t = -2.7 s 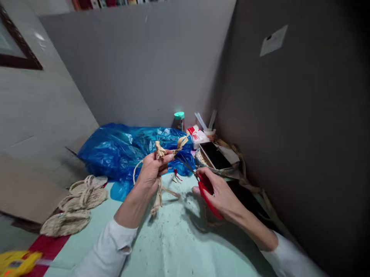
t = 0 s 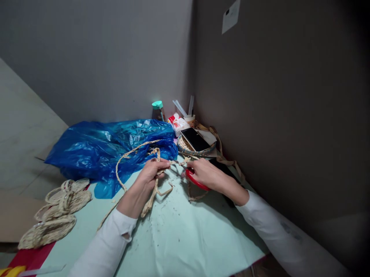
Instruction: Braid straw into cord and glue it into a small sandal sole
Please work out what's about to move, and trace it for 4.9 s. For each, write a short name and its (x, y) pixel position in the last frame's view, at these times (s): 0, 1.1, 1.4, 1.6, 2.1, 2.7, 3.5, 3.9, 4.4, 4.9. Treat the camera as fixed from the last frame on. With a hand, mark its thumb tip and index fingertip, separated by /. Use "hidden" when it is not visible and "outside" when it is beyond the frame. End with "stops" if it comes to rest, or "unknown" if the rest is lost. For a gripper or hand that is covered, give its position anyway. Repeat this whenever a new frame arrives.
red-handled scissors: (193, 177) (191, 186) stops
short braided straw cord with frayed ends: (157, 175) (101, 159) (100, 159) (98, 159) (108, 159) (119, 157) (133, 150) (137, 157) (139, 154) (122, 147)
left hand: (166, 155)/(169, 156) (113, 135)/(111, 132) (111, 134)/(110, 131) (111, 135)/(110, 131) (122, 136)/(121, 133) (139, 137)/(136, 136) (144, 131)/(146, 139) (152, 135)/(146, 159) (147, 136)/(150, 142) (136, 131)/(134, 133)
right hand: (186, 172)/(190, 176) (183, 166)/(179, 170) unknown

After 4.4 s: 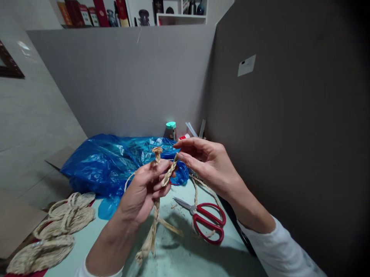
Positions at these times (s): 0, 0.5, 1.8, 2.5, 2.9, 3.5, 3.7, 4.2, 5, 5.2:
red-handled scissors: (203, 219) (203, 219) (201, 220) (205, 189) (201, 199) (214, 208) (216, 208) (217, 211) (216, 212) (221, 216)
short braided straw cord with frayed ends: (162, 181) (148, 173) (131, 175) (131, 175) (146, 172) (167, 180) (166, 178) (167, 177) (168, 182) (141, 173)
left hand: (173, 164)/(172, 168) (165, 158)/(159, 158) (147, 153)/(144, 158) (145, 155)/(145, 152) (166, 160)/(164, 162) (190, 180)/(190, 180) (192, 179)/(191, 177) (193, 180)/(191, 182) (191, 185)/(187, 189) (167, 170)/(166, 171)
right hand: (178, 155)/(175, 149) (164, 169)/(162, 164) (213, 214)/(207, 209) (212, 186)/(204, 179) (198, 198)/(190, 181) (188, 202)/(199, 196) (191, 200)/(197, 194) (193, 198)/(202, 203) (198, 200)/(208, 209) (215, 210)/(220, 212)

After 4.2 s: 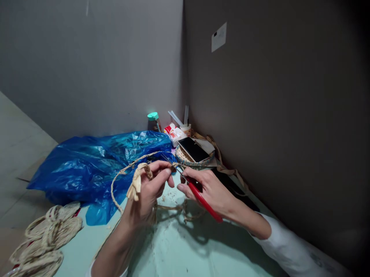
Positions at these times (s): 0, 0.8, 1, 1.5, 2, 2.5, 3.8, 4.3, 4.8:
red-handled scissors: (198, 195) (198, 196) (206, 197) (200, 199) stops
short braided straw cord with frayed ends: (147, 171) (150, 175) (117, 172) (74, 178) (52, 181) (54, 184) (133, 166) (127, 189) (141, 184)
left hand: (174, 169)/(174, 171) (175, 174)/(172, 179) (146, 164)/(146, 165) (97, 154)/(99, 154) (80, 151)/(86, 152) (82, 154)/(87, 156) (141, 162)/(143, 163) (142, 149)/(146, 144) (147, 154)/(158, 156)
right hand: (178, 187)/(188, 189) (185, 186)/(196, 192) (204, 192)/(208, 192) (186, 193)/(176, 189) (190, 250)/(181, 260) (156, 209)/(154, 201) (156, 140)/(153, 141) (142, 167)/(131, 148) (154, 147)/(151, 145)

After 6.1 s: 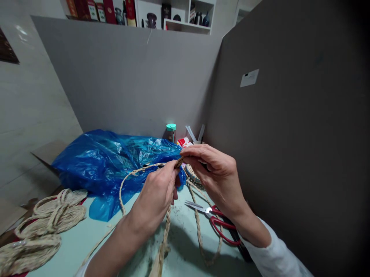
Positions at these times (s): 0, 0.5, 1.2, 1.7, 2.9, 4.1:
short braided straw cord with frayed ends: (170, 199) (163, 203) (159, 199) (158, 201) (173, 204) (186, 187)
left hand: (177, 169)/(184, 175) (173, 171)/(182, 168) (163, 162)/(168, 154) (166, 157)/(169, 151) (186, 174)/(192, 156) (191, 174)/(198, 180)
right hand: (188, 157)/(181, 156) (186, 161)/(180, 161) (170, 183)/(157, 184) (165, 188)/(155, 189) (184, 168)/(186, 181) (194, 164)/(189, 169)

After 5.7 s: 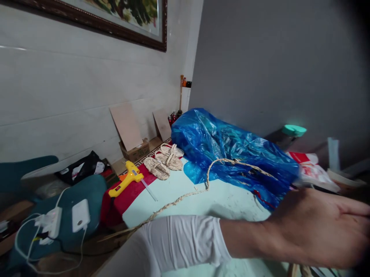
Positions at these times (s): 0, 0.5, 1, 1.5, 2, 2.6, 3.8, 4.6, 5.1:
yellow hot glue gun: (128, 177) (128, 177) (128, 177) (132, 171) (151, 178) (335, 198) (298, 238) (276, 229) (276, 216)
short braided straw cord with frayed ends: hidden hidden (282, 142) (97, 120) (111, 134) (209, 182) (230, 220) (222, 212) (220, 215)

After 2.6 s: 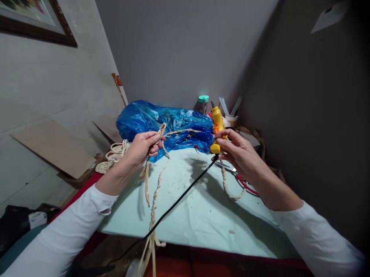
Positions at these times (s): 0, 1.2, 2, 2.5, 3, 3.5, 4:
yellow hot glue gun: (219, 127) (217, 155) (206, 156) (204, 152) (208, 156) (206, 160) (206, 160)
short braided straw cord with frayed ends: (151, 150) (180, 170) (173, 168) (172, 171) (174, 170) (170, 170) (166, 169)
left hand: (165, 137)/(164, 141) (191, 163)/(185, 166) (184, 159)/(183, 161) (184, 159)/(182, 155) (174, 153)/(181, 154) (175, 154)/(176, 150) (175, 152)/(173, 156)
right hand: (217, 140)/(219, 138) (200, 156)/(202, 165) (199, 158)/(193, 156) (197, 162)/(201, 157) (197, 160)/(198, 163) stops

